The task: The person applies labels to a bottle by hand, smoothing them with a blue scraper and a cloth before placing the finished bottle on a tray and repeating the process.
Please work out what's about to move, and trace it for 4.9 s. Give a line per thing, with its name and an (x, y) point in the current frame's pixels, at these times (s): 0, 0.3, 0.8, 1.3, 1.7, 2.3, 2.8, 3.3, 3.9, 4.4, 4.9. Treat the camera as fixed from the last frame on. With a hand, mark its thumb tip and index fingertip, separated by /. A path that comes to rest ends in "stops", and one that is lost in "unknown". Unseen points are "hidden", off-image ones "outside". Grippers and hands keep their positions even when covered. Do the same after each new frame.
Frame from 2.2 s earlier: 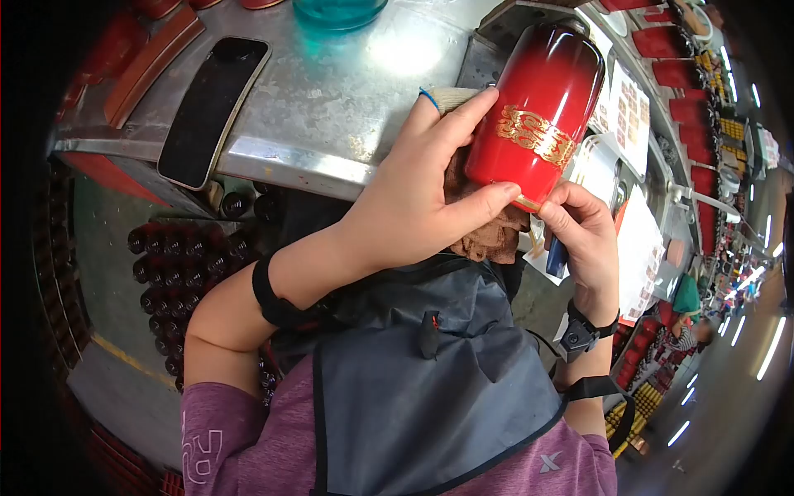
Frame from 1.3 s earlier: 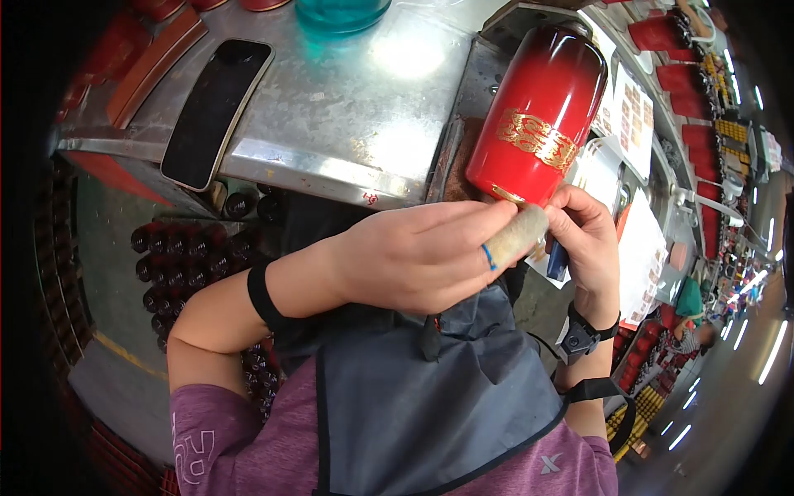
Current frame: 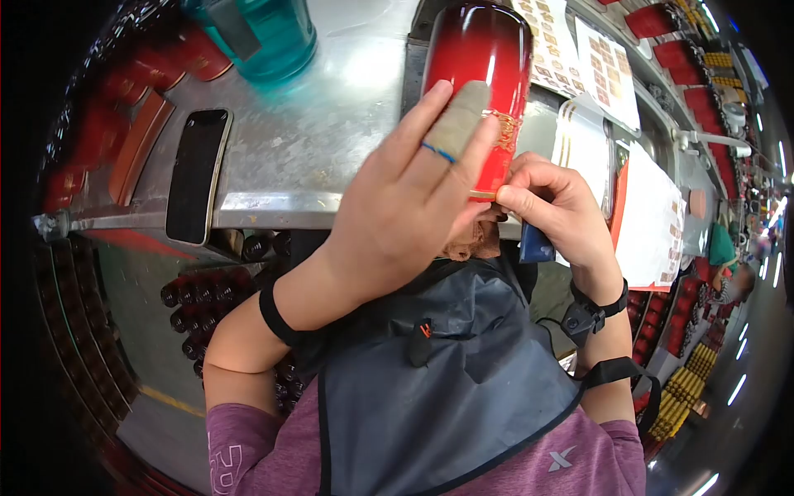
red glass bottle: (481, 74) (477, 98) (477, 103) (478, 102) (478, 98) (479, 105) (477, 106) (478, 98) (486, 98) (481, 99) (477, 97)
blue scraper: (536, 243) (552, 250) (552, 246) (545, 244) (547, 248) (563, 257) (547, 246) (550, 243) (562, 253) (550, 243) (544, 241)
thin gold strip decal: (484, 195) (470, 194) (469, 192) (472, 195) (493, 198) (475, 195) (466, 194) (472, 194) (480, 194) (465, 194) (474, 195)
left hand: (467, 204)/(494, 127) (457, 198)/(462, 105) (448, 197)/(425, 108) (436, 231)/(450, 191) (464, 245)/(494, 219) (445, 191)/(439, 111) (438, 196)/(431, 125) (446, 231)/(480, 218) (455, 195)/(474, 122) (442, 200)/(442, 134) (475, 236)/(506, 222)
right hand: (497, 193)/(507, 205) (509, 200)/(519, 206) (511, 196)/(519, 203) (501, 191)/(509, 198) (506, 194)/(510, 200) (524, 207)/(524, 207) (506, 198)/(513, 201) (507, 195)/(513, 201) (521, 203)/(527, 204) (507, 192)/(512, 200) (504, 191)/(502, 202)

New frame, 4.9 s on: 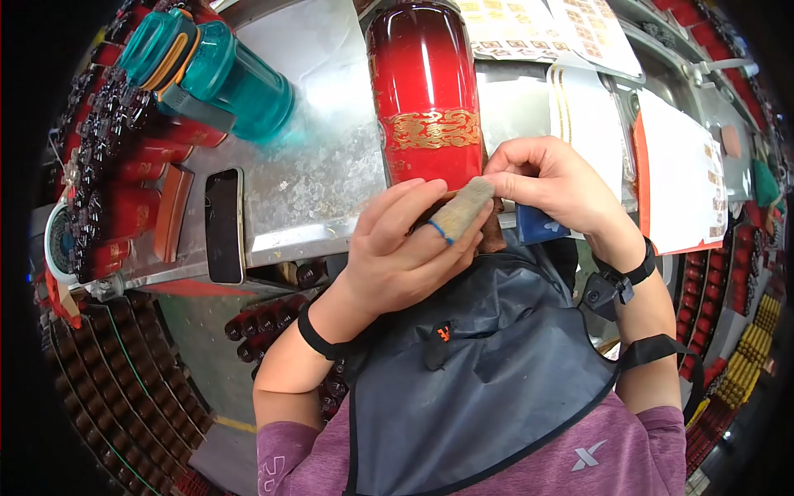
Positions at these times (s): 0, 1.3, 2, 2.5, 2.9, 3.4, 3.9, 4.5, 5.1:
blue scraper: (538, 224) (540, 231) (543, 233) (548, 242) (544, 233) (538, 226) (536, 228) (537, 233) (539, 236)
left hand: (462, 234)/(486, 214) (414, 213)/(396, 161) (438, 189)/(425, 122) (438, 199)/(400, 118) (431, 191)/(389, 118) (422, 203)/(393, 143) (456, 231)/(482, 214) (459, 199)/(467, 148) (438, 193)/(386, 118)
right hand: (481, 183)/(488, 193) (483, 190)/(495, 195) (485, 190)/(496, 193) (494, 194)/(504, 197) (487, 187)/(501, 191) (482, 185)/(497, 190) stops

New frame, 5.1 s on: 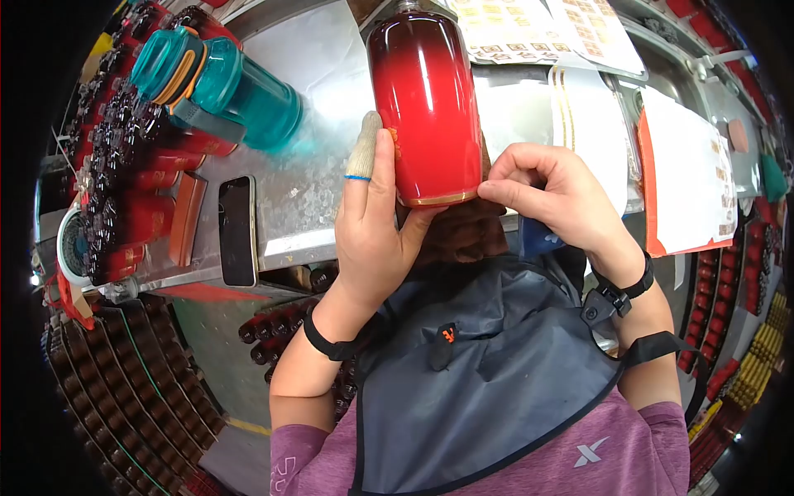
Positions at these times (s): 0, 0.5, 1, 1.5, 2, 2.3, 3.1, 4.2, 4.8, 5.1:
blue scraper: (538, 237) (537, 231) (535, 232) (546, 239) (548, 218) (542, 224) (537, 223) (518, 111) (518, 110) (512, 140)
thin gold strip decal: (443, 198) (446, 198) (450, 198) (447, 197) (444, 199) (447, 199) hidden (458, 197) (452, 197) (462, 197)
left hand: (440, 197)/(386, 127) (448, 239)/(466, 219) (459, 204)/(430, 134) (447, 205)/(415, 131) (434, 205)/(388, 145) (406, 234)/(402, 205) (466, 228)/(486, 207) (408, 235)/(428, 217) (402, 237)/(427, 224) (408, 233)/(434, 219)
right hand: (485, 190)/(492, 195) (480, 186)/(489, 194) (477, 189)/(487, 196) (492, 194)/(498, 196) (496, 167)/(483, 151) (487, 176)/(472, 153) (485, 175)/(471, 155) (464, 77)/(458, 100) (445, 78)/(435, 93) (415, 107)/(452, 82)

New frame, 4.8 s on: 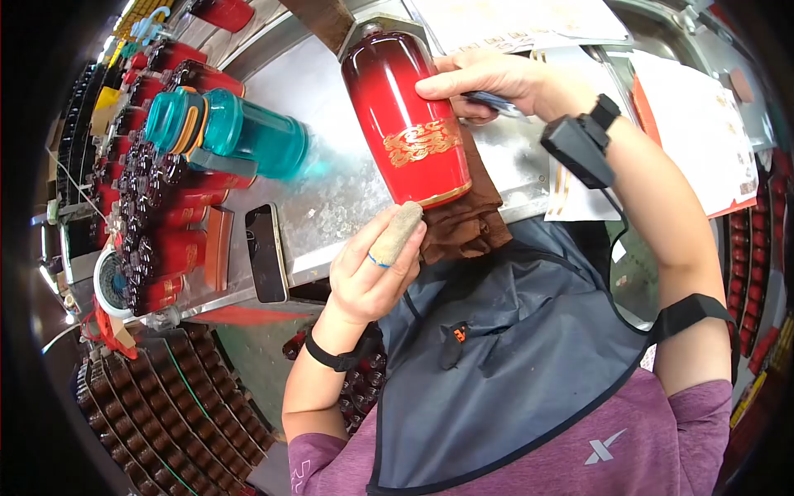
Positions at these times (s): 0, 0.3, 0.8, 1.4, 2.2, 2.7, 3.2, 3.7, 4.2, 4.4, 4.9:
blue scraper: (493, 103) (491, 133) (486, 122) (495, 94) (493, 118) (488, 138) (491, 123) (491, 133) (495, 111) (520, 107) (665, 61)
left hand: (404, 240)/(422, 225) (407, 236)/(426, 220) (406, 236)/(426, 221) (403, 245)/(418, 220) (400, 243)/(421, 223) (398, 242)/(417, 219) (402, 243)/(423, 223) (404, 241)/(428, 222) (436, 242)/(464, 214) (454, 229)/(484, 192) (459, 215)/(491, 187)
right hand: (413, 89)/(415, 103) (390, 122)/(428, 89) (373, 114)/(429, 84) (387, 78)/(420, 90) (377, 111)/(409, 96) (373, 115)/(391, 95) (375, 99)/(410, 97) (375, 109)/(392, 97) (407, 68)/(424, 101) (439, 53)/(443, 84) (634, 20)/(629, 24)

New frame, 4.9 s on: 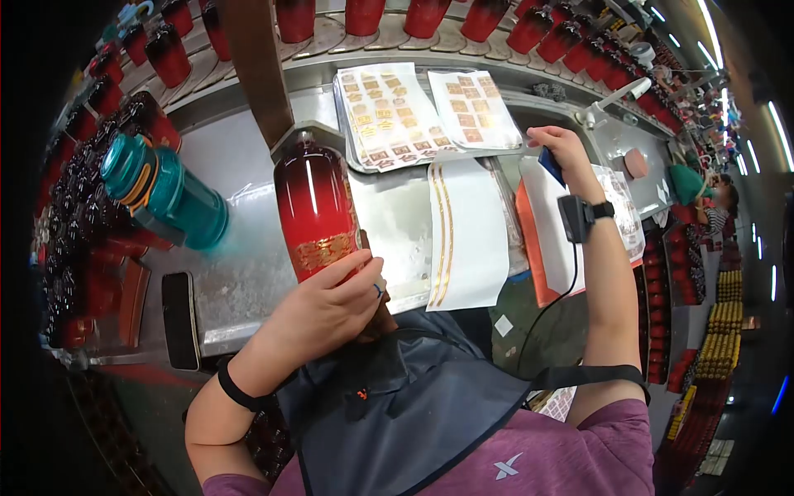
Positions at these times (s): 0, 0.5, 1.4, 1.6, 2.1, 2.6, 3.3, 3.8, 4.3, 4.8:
red glass bottle: (318, 208) (315, 204) (318, 219) (306, 221) (311, 220) stops
blue scraper: (551, 165) (514, 140) (465, 150) (412, 222) (372, 223) (390, 247) (381, 238) (383, 238) (380, 230) (379, 230)
square gold character label: hidden hidden (420, 118) (345, 207) (319, 203) (328, 195) (329, 200) (328, 203) (323, 191) (326, 198)
left hand: (356, 307)/(382, 284) (344, 294)/(355, 251) (336, 302)/(288, 206) (345, 300)/(267, 199) (318, 245)/(273, 197) (319, 202)/(281, 174) (309, 187)/(300, 166) (312, 196)/(295, 171) (308, 186)/(299, 166) (307, 184)/(299, 165)
right hand: (529, 132)/(525, 135) (499, 122)/(513, 121) (431, 110)/(433, 110) (360, 191)/(362, 187) (324, 192)/(330, 184) (330, 201)/(341, 166) (322, 191)/(339, 165) (323, 193)/(338, 165) (320, 181)/(335, 164) (318, 187)/(333, 166)

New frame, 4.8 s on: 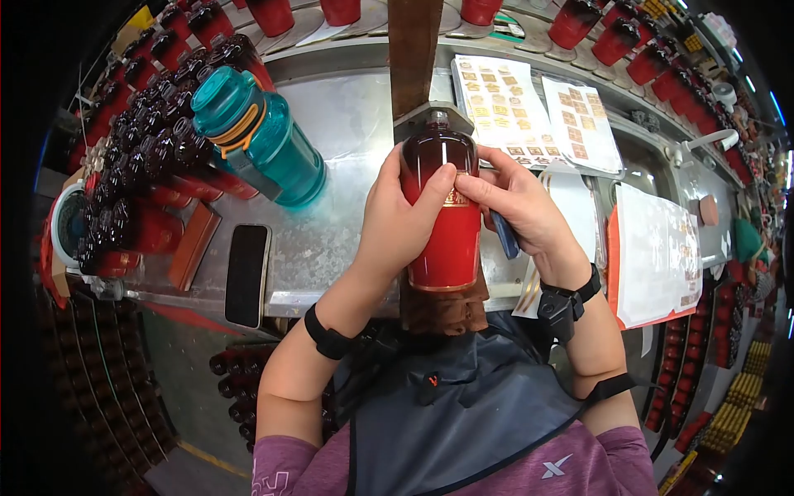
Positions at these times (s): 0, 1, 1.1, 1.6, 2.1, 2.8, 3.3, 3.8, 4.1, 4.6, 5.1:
blue scraper: (505, 234) (505, 234) (505, 235) (507, 236) (506, 239) (525, 216) (486, 245) (485, 244) (485, 245) (534, 219) (525, 227)
left hand: (445, 172)/(429, 148) (443, 174)/(436, 147) (446, 176)/(437, 148) (449, 180)/(432, 148) (449, 179)/(435, 150) (434, 177)/(425, 145) (442, 190)/(425, 149) (441, 190)/(427, 150) (442, 189)/(430, 150) (397, 163)/(425, 156) (390, 153)/(439, 158)
right hand: (461, 180)/(462, 156) (459, 179)/(462, 157) (462, 178)/(462, 156) (465, 176)/(465, 157) (467, 179)/(457, 153) (531, 164)/(503, 166) (482, 242)/(486, 217) (480, 241)/(486, 216) (480, 243)/(486, 216) (529, 161)/(500, 174) (494, 160)/(472, 164)

